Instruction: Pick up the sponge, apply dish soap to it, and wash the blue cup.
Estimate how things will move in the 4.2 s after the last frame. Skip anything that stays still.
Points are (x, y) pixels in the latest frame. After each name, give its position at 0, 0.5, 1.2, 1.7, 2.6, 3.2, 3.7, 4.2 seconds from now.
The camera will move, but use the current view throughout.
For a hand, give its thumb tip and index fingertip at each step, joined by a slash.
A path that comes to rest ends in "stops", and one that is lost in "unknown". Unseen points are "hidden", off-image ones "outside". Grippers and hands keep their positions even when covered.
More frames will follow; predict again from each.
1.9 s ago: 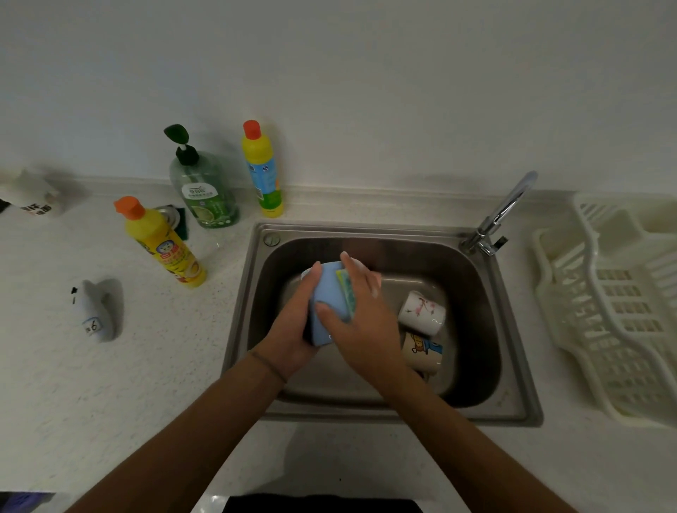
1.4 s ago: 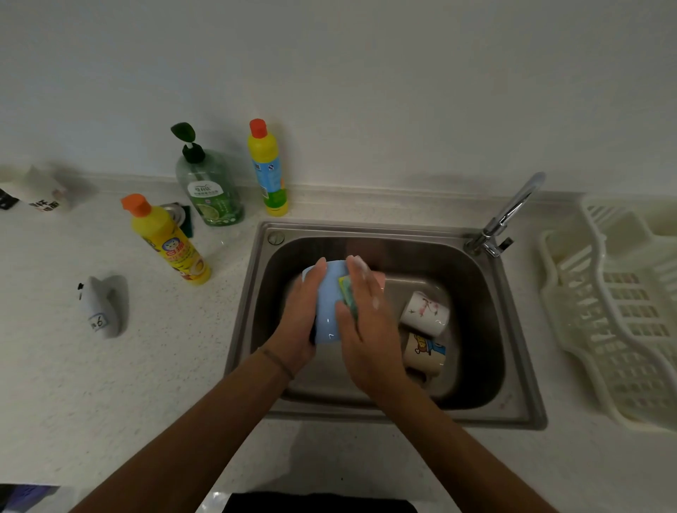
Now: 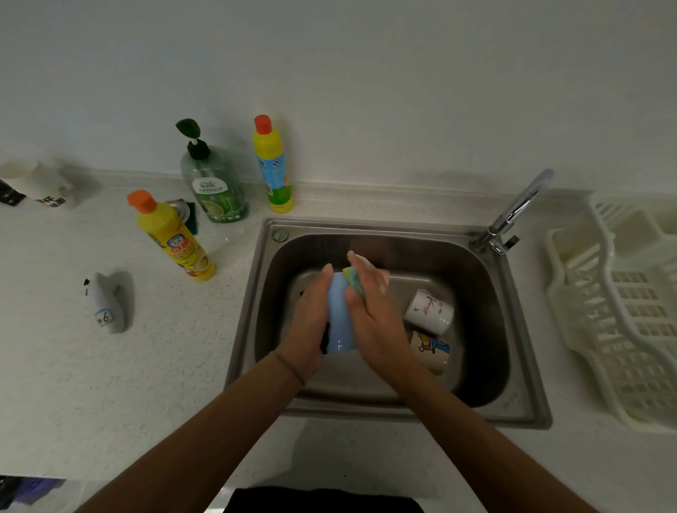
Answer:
blue mug with cat print: (341, 311) (346, 303) (339, 298) (347, 296) (332, 289) (346, 290) (337, 296) (341, 302)
yellow and green sponge: (353, 281) (366, 301) (361, 278) (372, 260) (357, 272) (368, 267) (366, 269) (347, 295)
left hand: (328, 275)/(350, 283) (326, 269)/(336, 283) (324, 290)/(350, 286) (322, 284)/(347, 284) (307, 281)/(333, 281) (313, 268)/(349, 275) (321, 273)/(347, 279) (333, 272)/(350, 276)
right hand: (344, 289)/(355, 252) (326, 338)/(358, 262) (355, 291)/(356, 251) (375, 264)/(378, 229) (333, 296)/(333, 257) (363, 271)/(367, 234) (344, 290)/(345, 252) (345, 303)/(353, 253)

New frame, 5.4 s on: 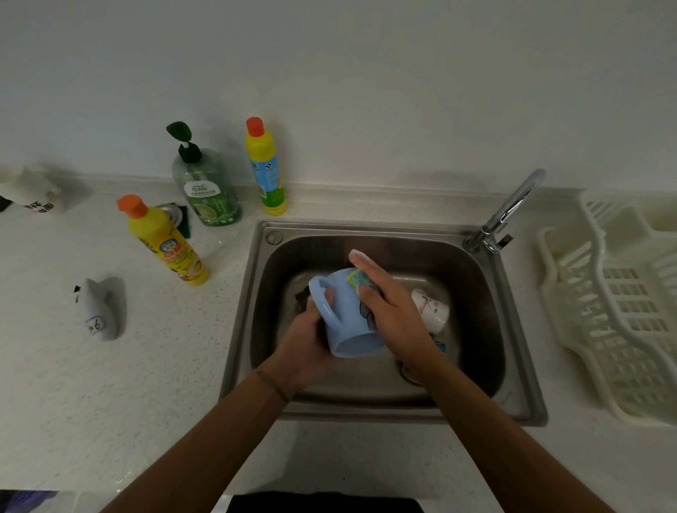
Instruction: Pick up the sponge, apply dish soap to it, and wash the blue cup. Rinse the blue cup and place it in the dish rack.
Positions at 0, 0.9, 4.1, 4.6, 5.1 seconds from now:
blue mug with cat print: (349, 313) (329, 274) (227, 327) (358, 315) (436, 288)
yellow and green sponge: (362, 282) (343, 281) (205, 311) stops
left hand: (334, 303)/(353, 300) (301, 252)/(336, 257) unknown
right hand: (361, 286)/(354, 255) (353, 310)/(354, 267) (241, 290)/(242, 316) (369, 299)/(360, 307) (449, 273)/(443, 276)

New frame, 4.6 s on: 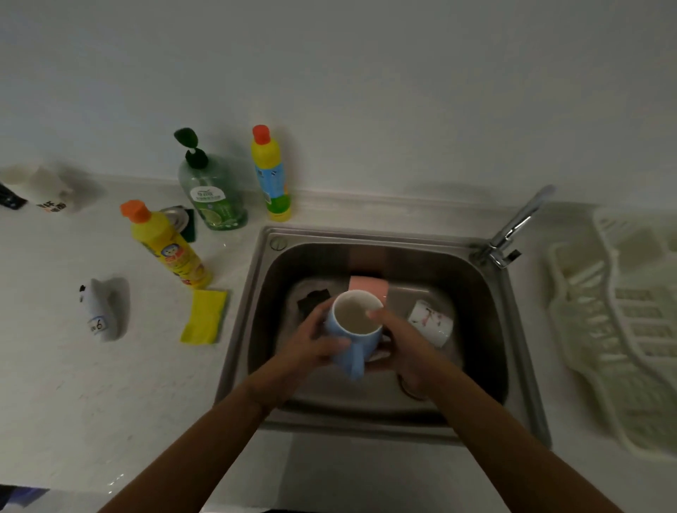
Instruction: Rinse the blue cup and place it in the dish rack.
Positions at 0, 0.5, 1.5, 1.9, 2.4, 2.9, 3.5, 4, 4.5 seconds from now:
blue mug with cat print: (354, 328) (437, 303) (464, 274) (462, 274) (459, 276) (456, 280) (462, 287) (456, 281) (436, 299)
left hand: (352, 343)/(344, 302) (429, 296)/(425, 300) (470, 265)/(451, 273) (460, 270)/(451, 274) (459, 270)/(442, 272) (459, 274)/(441, 277) (460, 277)/(444, 281) (451, 272)/(438, 278) (432, 302)/(432, 304)
right hand: (366, 313)/(357, 319) (450, 289)/(445, 291) (511, 263)/(503, 253) (508, 271)/(496, 261) (505, 276)/(496, 258) (493, 285)/(496, 262) (454, 313)/(473, 271) (448, 309)/(470, 268) (441, 327)/(440, 329)

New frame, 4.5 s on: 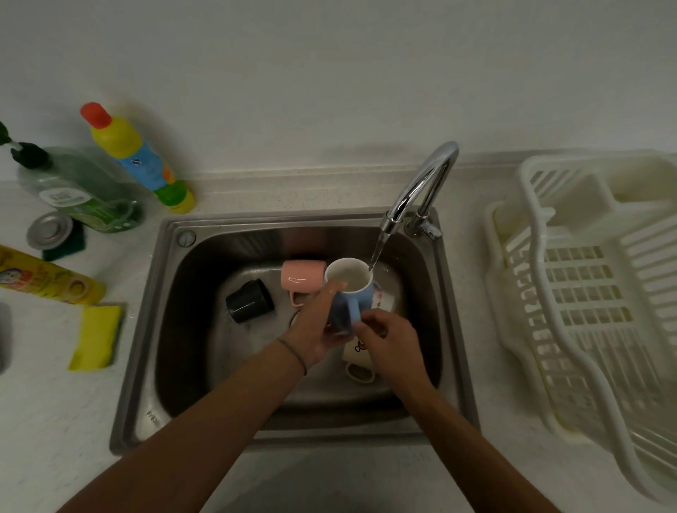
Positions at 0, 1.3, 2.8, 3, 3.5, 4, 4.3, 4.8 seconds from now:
blue mug with cat print: (349, 290) (302, 350) (370, 320) (375, 317) (388, 305) (395, 284) (397, 267) (395, 248)
left hand: (347, 292)/(348, 294) (296, 329)/(290, 329) (347, 293)/(362, 304) (351, 292)/(367, 303) (363, 283)/(380, 297) (371, 272)/(389, 275) (379, 251)/(392, 256) (374, 242)/(383, 244)
right hand: (352, 323)/(350, 326) (341, 346)/(341, 360) (391, 293)/(389, 322) (394, 291)/(395, 321) (403, 286)/(404, 311) (409, 279)/(409, 298) (409, 274)/(410, 291) (408, 273)/(407, 283)

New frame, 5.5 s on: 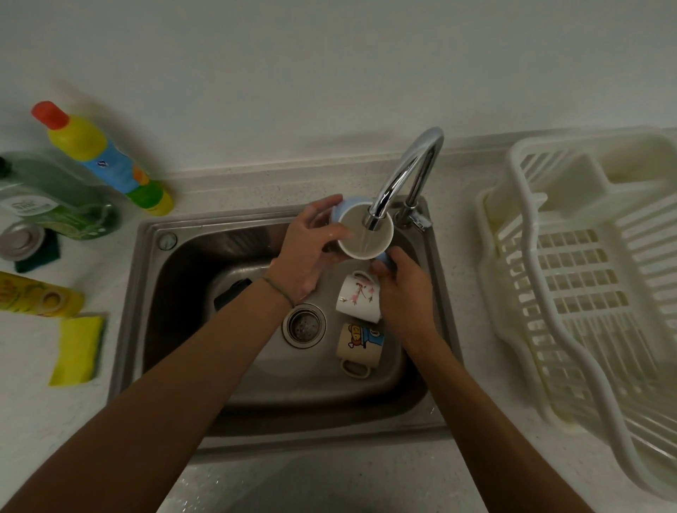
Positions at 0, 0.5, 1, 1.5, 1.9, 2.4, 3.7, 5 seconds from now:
blue mug with cat print: (362, 227) (344, 230) (332, 245) (331, 282) (330, 307) (318, 341) (364, 288) (385, 277)
left hand: (350, 234)/(343, 202) (337, 234)/(323, 199) (333, 243)/(312, 210) (335, 264)/(322, 246) (328, 286)/(319, 288) (318, 325)/(306, 322) (375, 295)/(350, 261) (384, 263)/(377, 251)
right hand: (376, 264)/(373, 265) (357, 266)/(351, 260) (336, 281)/(336, 278) (323, 317)/(326, 325) (346, 325)/(349, 309) (344, 348)/(336, 356) (374, 310)/(366, 313) (383, 302)/(380, 308)

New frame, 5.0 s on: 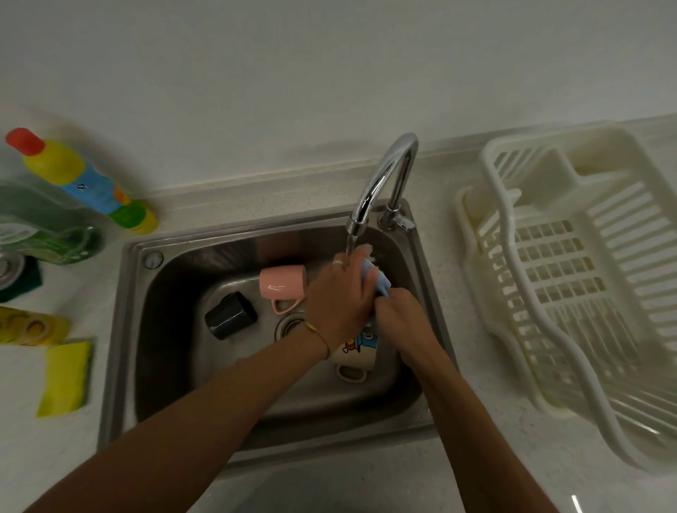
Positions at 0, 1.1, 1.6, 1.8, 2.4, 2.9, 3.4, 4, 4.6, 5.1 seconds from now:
blue mug with cat print: (372, 280) (362, 291) (355, 286) (346, 289) (350, 277) (355, 275) (357, 278) (370, 278) (353, 277) (357, 269)
left hand: (370, 266)/(364, 256) (355, 249)/(363, 263) (364, 239)/(362, 253) (355, 265)/(355, 265) (349, 244)/(348, 243) (351, 239)/(349, 241) (332, 231)/(353, 242) (368, 249)/(362, 240) (359, 241)/(353, 243) (334, 225)/(354, 238)
right hand: (372, 305)/(370, 311) (382, 300)/(379, 306) (378, 291)/(376, 300) (379, 286)/(377, 298) (352, 261)/(379, 235) (373, 238)/(370, 242) (368, 244)/(359, 257) (381, 250)/(360, 263) (370, 242)/(365, 255) (359, 249)/(355, 252)

